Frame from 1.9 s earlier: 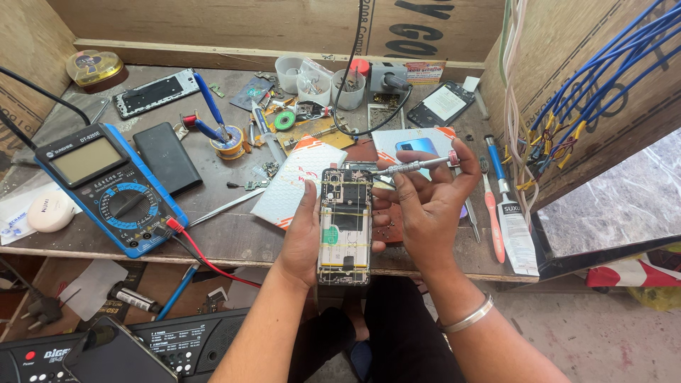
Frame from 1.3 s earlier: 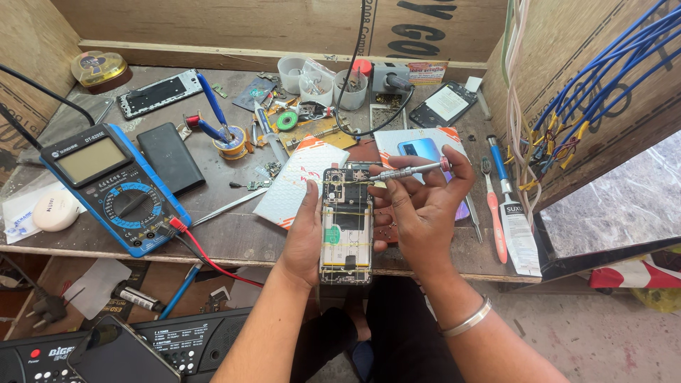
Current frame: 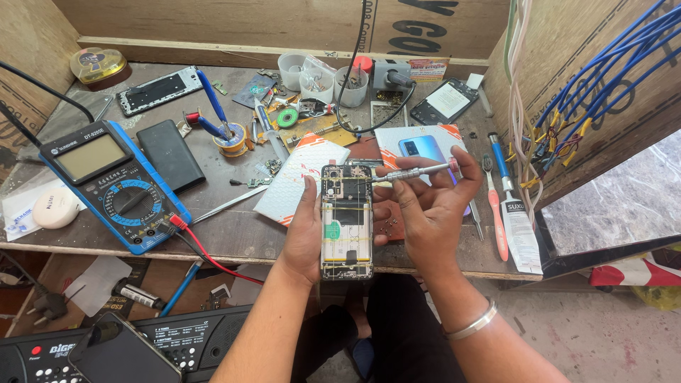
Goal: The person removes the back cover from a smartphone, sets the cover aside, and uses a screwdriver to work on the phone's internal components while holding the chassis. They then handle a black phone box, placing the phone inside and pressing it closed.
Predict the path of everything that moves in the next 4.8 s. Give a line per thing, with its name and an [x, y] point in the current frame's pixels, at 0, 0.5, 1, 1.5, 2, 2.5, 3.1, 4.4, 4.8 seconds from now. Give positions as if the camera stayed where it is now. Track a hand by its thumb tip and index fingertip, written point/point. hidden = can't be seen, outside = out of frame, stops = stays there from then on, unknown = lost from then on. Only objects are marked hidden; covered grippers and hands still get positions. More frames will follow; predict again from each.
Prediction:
opened smartphone chassis: [347, 221] [340, 217] [331, 214] [323, 214] [326, 215] stops
silver screwdriver with pink cap: [414, 172] [459, 185] [436, 198] [428, 198] [430, 201] [435, 202] [495, 213] [460, 162] [461, 160]
iridescent blue phone back cover: [426, 155] [426, 155] [426, 155] [426, 155] [426, 155] [426, 155] [426, 155] [432, 179] [432, 175]
left hand: [304, 174]/[370, 173] [295, 178]/[351, 167] [278, 181]/[338, 162] [263, 185]/[324, 162] [269, 185]/[330, 165] [273, 182]/[335, 164] [272, 181]/[334, 161] [279, 180]/[338, 162] [279, 180]/[338, 162]
right hand: [399, 184]/[450, 147] [442, 192]/[499, 164] [423, 209]/[471, 174] [410, 214]/[460, 168] [412, 206]/[415, 194] [419, 198]/[421, 199] [479, 209]/[482, 199] [423, 204]/[466, 167] [425, 204]/[469, 160]

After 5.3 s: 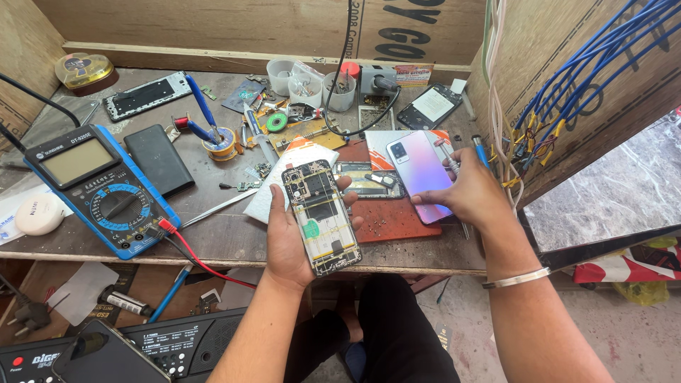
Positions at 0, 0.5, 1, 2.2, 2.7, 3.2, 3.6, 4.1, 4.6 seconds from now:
opened smartphone chassis: [321, 217] [320, 218] [320, 217] [321, 217] [320, 217] [320, 217] [322, 216] [330, 223] [334, 228]
silver screwdriver with pink cap: [450, 161] [446, 164] [464, 139] [462, 158] [468, 216] [456, 219] [454, 213] [454, 215] [454, 218]
iridescent blue phone back cover: [424, 176] [421, 177] [433, 153] [449, 165] stops
left hand: [269, 184]/[326, 166] [267, 185]/[326, 165] [267, 184]/[327, 166] [281, 187]/[328, 168] [283, 190]/[327, 168] [284, 191]/[328, 168] [286, 188]/[329, 168] [300, 186]/[354, 189] [313, 192]/[353, 199]
right hand: [416, 203]/[456, 158] [431, 170]/[434, 167] [450, 141]/[448, 143] [470, 168]/[463, 160] [472, 227]/[476, 213] [456, 230]/[462, 214] [447, 223]/[464, 203] [374, 198]/[372, 183] [343, 190]/[350, 184]

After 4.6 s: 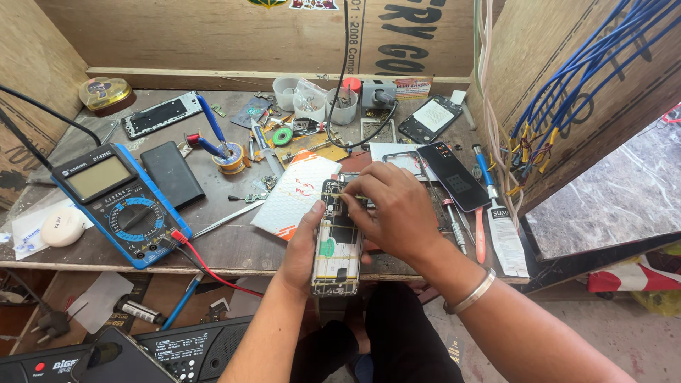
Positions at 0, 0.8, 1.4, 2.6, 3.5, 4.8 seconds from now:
opened smartphone chassis: [338, 237] [341, 239] [331, 233] [305, 219] [334, 231] [318, 226]
left hand: [317, 202]/[357, 209] [321, 204]/[363, 204] [301, 198]/[346, 191] [260, 203]/[308, 179] [307, 204]/[344, 199] [278, 204]/[322, 189]
right hand: [346, 200]/[353, 195] [366, 182]/[373, 183] [409, 183]/[417, 181] [352, 177]/[350, 172] [341, 230]/[342, 222] [366, 323]/[379, 311]

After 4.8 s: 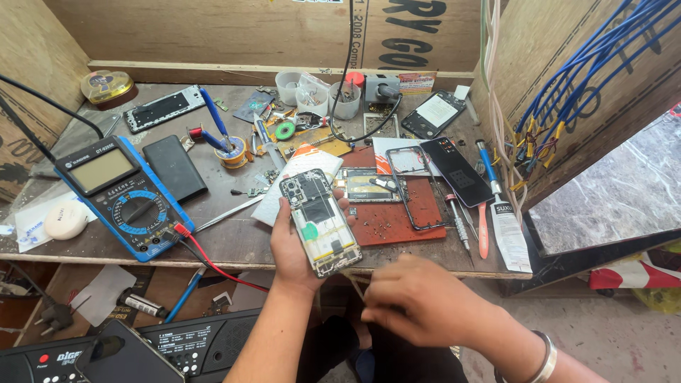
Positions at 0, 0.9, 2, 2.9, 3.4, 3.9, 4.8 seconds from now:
opened smartphone chassis: [320, 221] [306, 222] [317, 218] [318, 219] [314, 221] stops
left hand: [281, 199]/[324, 184] [264, 206]/[301, 180] [288, 198]/[334, 192] [288, 195]/[333, 190] [273, 198]/[322, 184] [265, 203]/[305, 180] [275, 201]/[320, 186]
right hand: [368, 317]/[381, 305] [329, 168]/[334, 158] [335, 265]/[334, 259] [330, 246]/[331, 239] [363, 291]/[362, 287] [333, 161]/[337, 161] [334, 265]/[339, 258]

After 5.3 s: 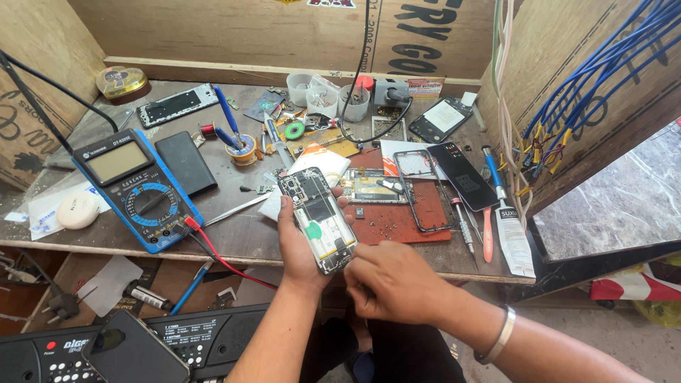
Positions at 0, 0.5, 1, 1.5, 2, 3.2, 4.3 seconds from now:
left hand: [281, 197]/[322, 182] [281, 198]/[321, 181] [277, 201]/[334, 189] [289, 204]/[323, 191] [281, 206]/[322, 191] [282, 204]/[335, 188] [322, 219]/[330, 192]
right hand: [357, 293]/[360, 283] [346, 177]/[353, 176] [346, 248]/[349, 243] [342, 261]/[351, 260] [345, 277]/[356, 271] [336, 177]/[342, 177] [358, 235]/[358, 221]

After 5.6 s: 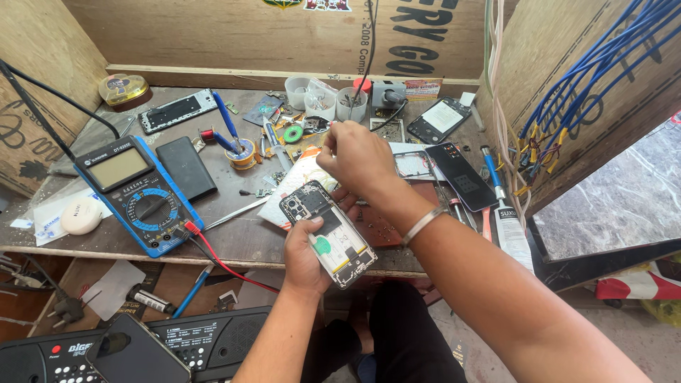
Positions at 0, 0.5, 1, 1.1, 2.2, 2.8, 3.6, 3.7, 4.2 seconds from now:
black hollow phone frame: [422, 179] [422, 179] [424, 192] [423, 192] [362, 218] [320, 227] stops
left hand: [318, 220]/[340, 190] [316, 223]/[334, 189] [312, 216]/[326, 186] [309, 213]/[326, 186] [273, 206]/[318, 178] [263, 210]/[318, 178] [297, 212]/[317, 180] [296, 211]/[317, 180] [290, 214]/[308, 180]
right hand: [327, 152]/[333, 147] [394, 187]/[393, 175] [418, 232]/[450, 186] [413, 230]/[447, 184] [367, 274]/[391, 203] [335, 276]/[351, 208] [359, 270]/[371, 221] [368, 259]/[368, 232] [382, 246]/[375, 232]

